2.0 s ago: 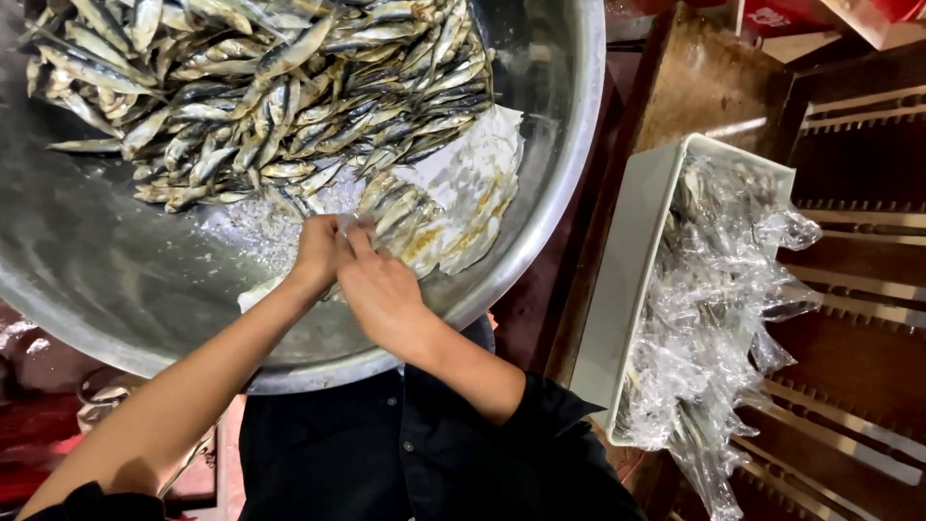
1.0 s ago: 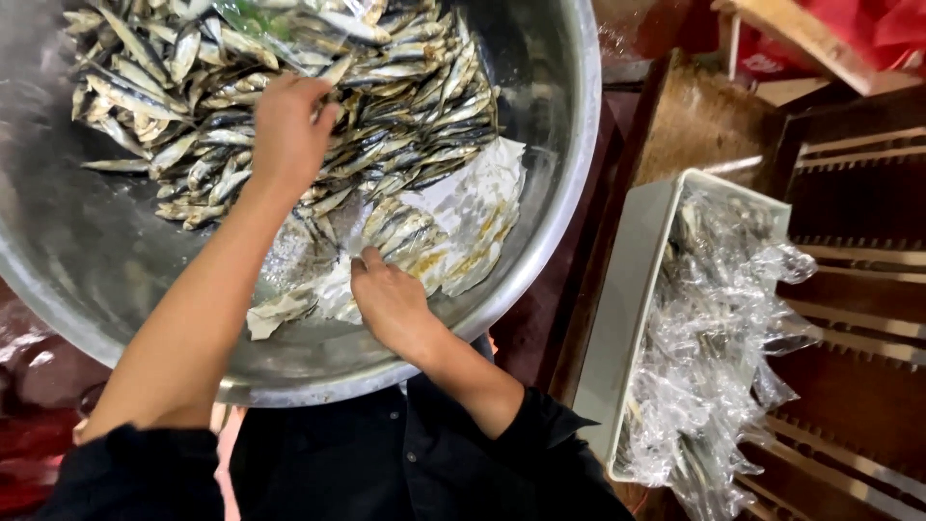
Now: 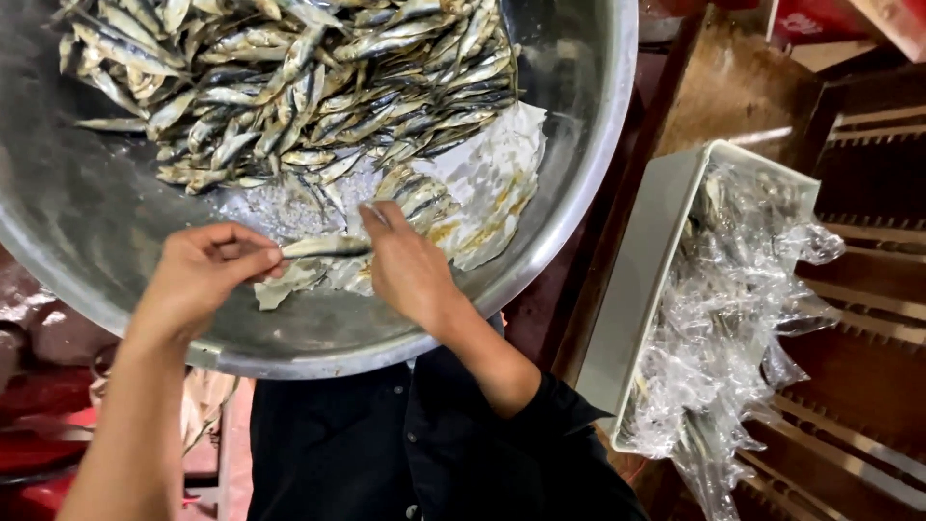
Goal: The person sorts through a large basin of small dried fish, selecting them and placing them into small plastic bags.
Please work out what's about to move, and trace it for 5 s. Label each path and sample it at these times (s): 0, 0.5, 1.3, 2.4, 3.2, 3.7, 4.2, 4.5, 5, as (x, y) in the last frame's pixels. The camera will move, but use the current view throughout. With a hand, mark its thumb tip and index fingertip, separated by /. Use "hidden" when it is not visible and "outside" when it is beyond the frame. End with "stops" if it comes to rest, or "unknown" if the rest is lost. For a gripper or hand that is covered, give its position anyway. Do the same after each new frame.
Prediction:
clear plastic bag of dried fish: (409, 203) (394, 202) (402, 204) (405, 205) (393, 204) (388, 203) (395, 212) (405, 202) (402, 201)
long silver dried fish: (326, 247) (328, 211) (307, 206) hidden hidden hidden hidden hidden hidden
small dried fish: hidden hidden hidden (263, 193) (259, 189) (270, 218) hidden hidden hidden
left hand: (278, 256)/(275, 250) (281, 242)/(287, 225) (281, 220)/(280, 221) (387, 222)/(382, 226) (230, 210)/(229, 207) (248, 237)/(247, 240) (352, 254)/(353, 260) (388, 236)/(380, 240) (346, 207)/(360, 198)
right hand: (397, 253)/(365, 205) (403, 241)/(386, 203) (406, 251)/(390, 218) (382, 269)/(360, 234) (389, 281)/(374, 261) (389, 265)/(371, 234) (353, 281)/(328, 237) (392, 266)/(370, 219) (407, 285)/(393, 268)

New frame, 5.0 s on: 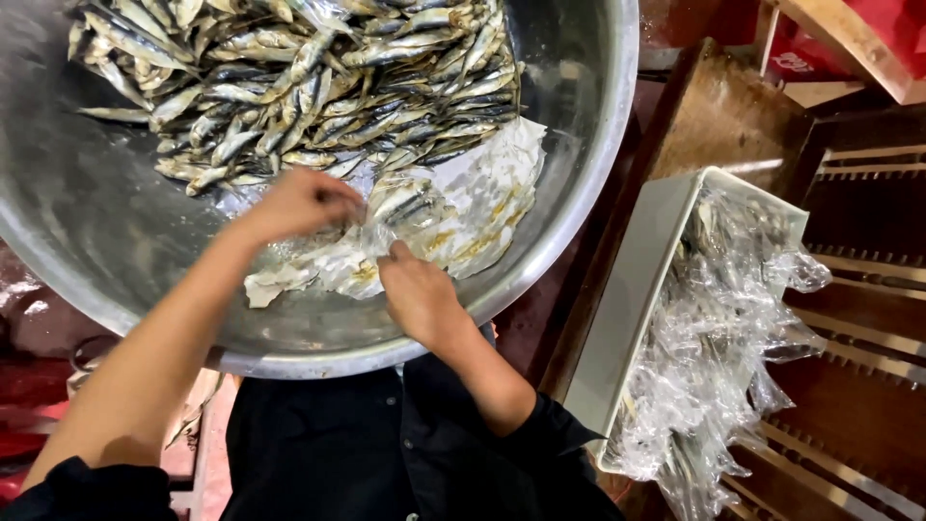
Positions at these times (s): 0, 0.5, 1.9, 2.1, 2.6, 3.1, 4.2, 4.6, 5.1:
clear plastic bag of dried fish: (401, 207) (395, 213) (390, 207) (390, 206) (386, 222) (396, 218) (393, 220) (388, 217) (378, 218)
small dried fish: hidden hidden (317, 241) (336, 247) hidden hidden hidden hidden hidden
small dried fish: hidden hidden hidden hidden hidden hidden hidden (311, 261) (360, 216)
left hand: (345, 210)/(359, 202) (307, 99)/(313, 34) (284, 244)/(282, 251) (306, 267)/(308, 271) (348, 248)/(355, 243) (369, 241)/(373, 244) (340, 153)/(333, 156) (277, 279)/(278, 271) (355, 230)/(355, 227)
right hand: (401, 290)/(388, 273) (414, 291)/(393, 282) (389, 244)/(366, 195) (378, 255)/(355, 206) (350, 296)/(325, 249) (373, 286)/(353, 238) (380, 282)/(364, 249) (366, 256)/(357, 197) (347, 299)/(314, 240)

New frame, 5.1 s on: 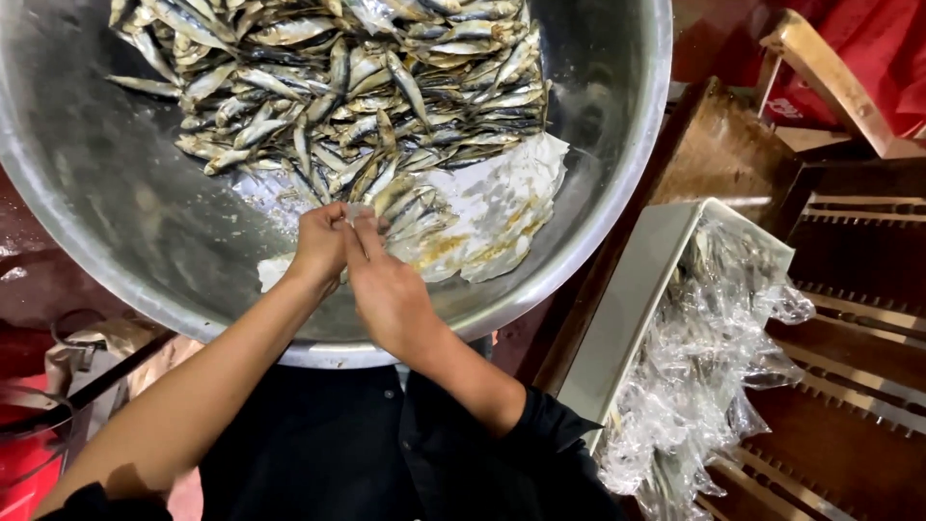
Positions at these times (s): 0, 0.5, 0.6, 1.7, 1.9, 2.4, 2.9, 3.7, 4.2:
clear plastic bag of dried fish: (405, 210) (412, 213) (411, 211) (398, 215) (398, 213) (388, 211) (398, 204) (417, 215) (432, 209)
small dried fish: hidden hidden hidden (310, 222) (324, 233) (335, 259) (347, 257) hidden hidden
left hand: (379, 220)/(378, 217) (367, 224)/(371, 221) (355, 201)/(359, 201) (286, 224)/(289, 225) (292, 243)/(298, 242) (308, 268)/(313, 263) (340, 258)/(336, 240) (375, 222)/(381, 215) (426, 203)/(425, 204)
right hand: (370, 286)/(345, 225) (385, 282)/(373, 241) (387, 290)/(379, 259) (390, 288)/(389, 288) (394, 277)/(390, 269) (364, 263)/(344, 231) (377, 264)/(349, 222) (398, 281)/(381, 250) (459, 217)/(438, 212)

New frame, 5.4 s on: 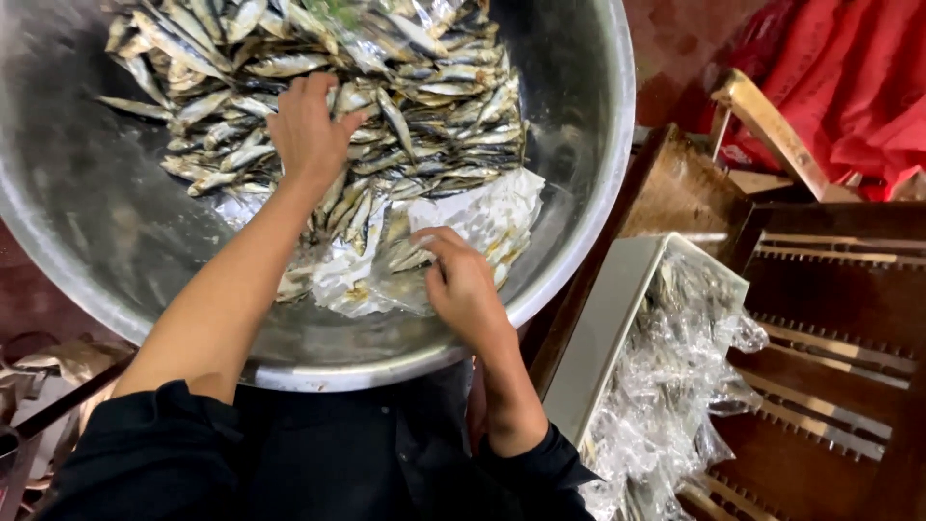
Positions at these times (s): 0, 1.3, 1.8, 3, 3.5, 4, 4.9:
clear plastic bag of dried fish: (398, 253) (390, 234) (392, 240) (408, 233) (391, 231) (384, 231) (382, 232)
small dried fish: hidden hidden hidden (311, 168) (296, 260) hidden hidden
left hand: (361, 113)/(337, 99) (313, 260)/(313, 251) (361, 262)/(361, 266) (325, 184)/(313, 181) (263, 263)/(266, 246) (362, 252)/(366, 233) (355, 253)/(351, 251)
right hand: (437, 263)/(418, 267) (357, 286)/(341, 247) (352, 304)/(339, 264) (444, 273)/(433, 217) (364, 295)/(345, 227) (341, 310)/(327, 251) (374, 292)/(366, 248)

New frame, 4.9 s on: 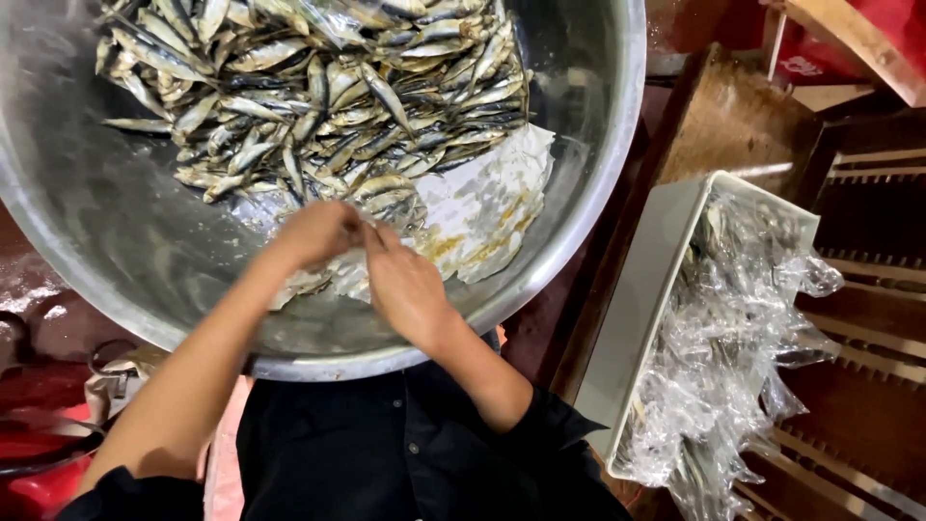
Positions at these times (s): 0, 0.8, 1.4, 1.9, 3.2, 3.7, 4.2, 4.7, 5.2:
left hand: (362, 235)/(360, 233) (340, 151)/(333, 145) (301, 269)/(305, 250) (292, 282)/(287, 268) (378, 152)/(384, 146) (374, 139)/(366, 144) (394, 154)/(386, 149) (303, 298)/(298, 290) (366, 214)/(361, 215)
right hand: (379, 273)/(366, 228) (374, 272)/(373, 242) (356, 256)/(337, 242) (367, 252)/(348, 224) (394, 286)/(391, 285) (395, 289)/(392, 294) (397, 288)/(391, 288) (392, 266)/(372, 226) (392, 264)/(366, 218)

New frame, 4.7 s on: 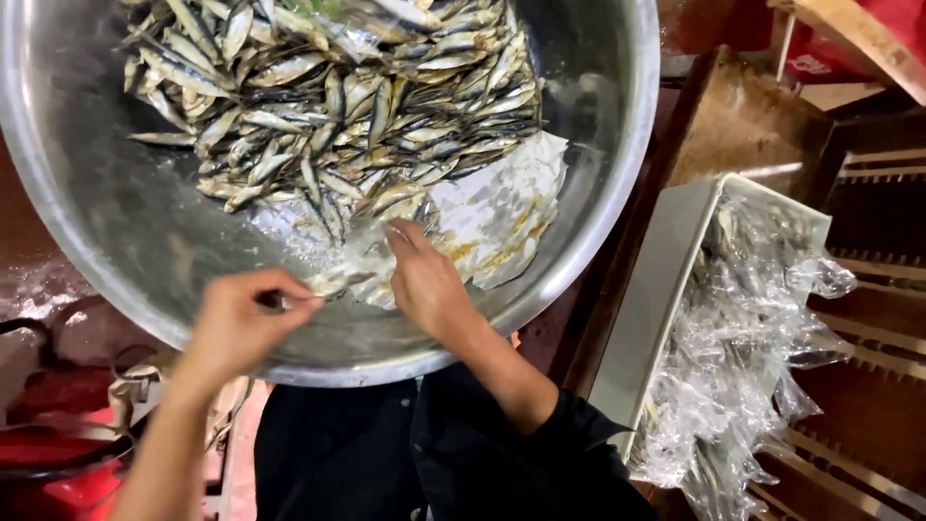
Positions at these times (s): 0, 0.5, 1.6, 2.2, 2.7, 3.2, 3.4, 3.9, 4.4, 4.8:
clear plastic bag of dried fish: (391, 217) (404, 211) (398, 220) (392, 221) (395, 221) (399, 218) (404, 218) (401, 234) (391, 235) (386, 231)
small dried fish: hidden hidden hidden (287, 210) (327, 279) hidden hidden hidden hidden hidden
small dried fish: hidden hidden hidden hidden hidden hidden hidden (336, 215) (325, 216) (276, 213)
left hand: (318, 302)/(314, 295) (378, 218)/(373, 218) (367, 163)/(355, 148) (289, 212)/(289, 222) (306, 286)/(306, 278) (384, 248)/(381, 260) (401, 249)/(395, 251) (329, 206)/(338, 193) (316, 192)/(316, 187) (274, 225)/(255, 226)
right hand: (405, 269)/(385, 230) (405, 268)/(379, 223) (413, 288)/(398, 276) (423, 284)/(390, 247) (378, 289)/(349, 236) (367, 275)/(351, 245) (380, 273)/(365, 246) (424, 310)/(415, 301) (416, 305)/(400, 287) (390, 296)/(356, 256)

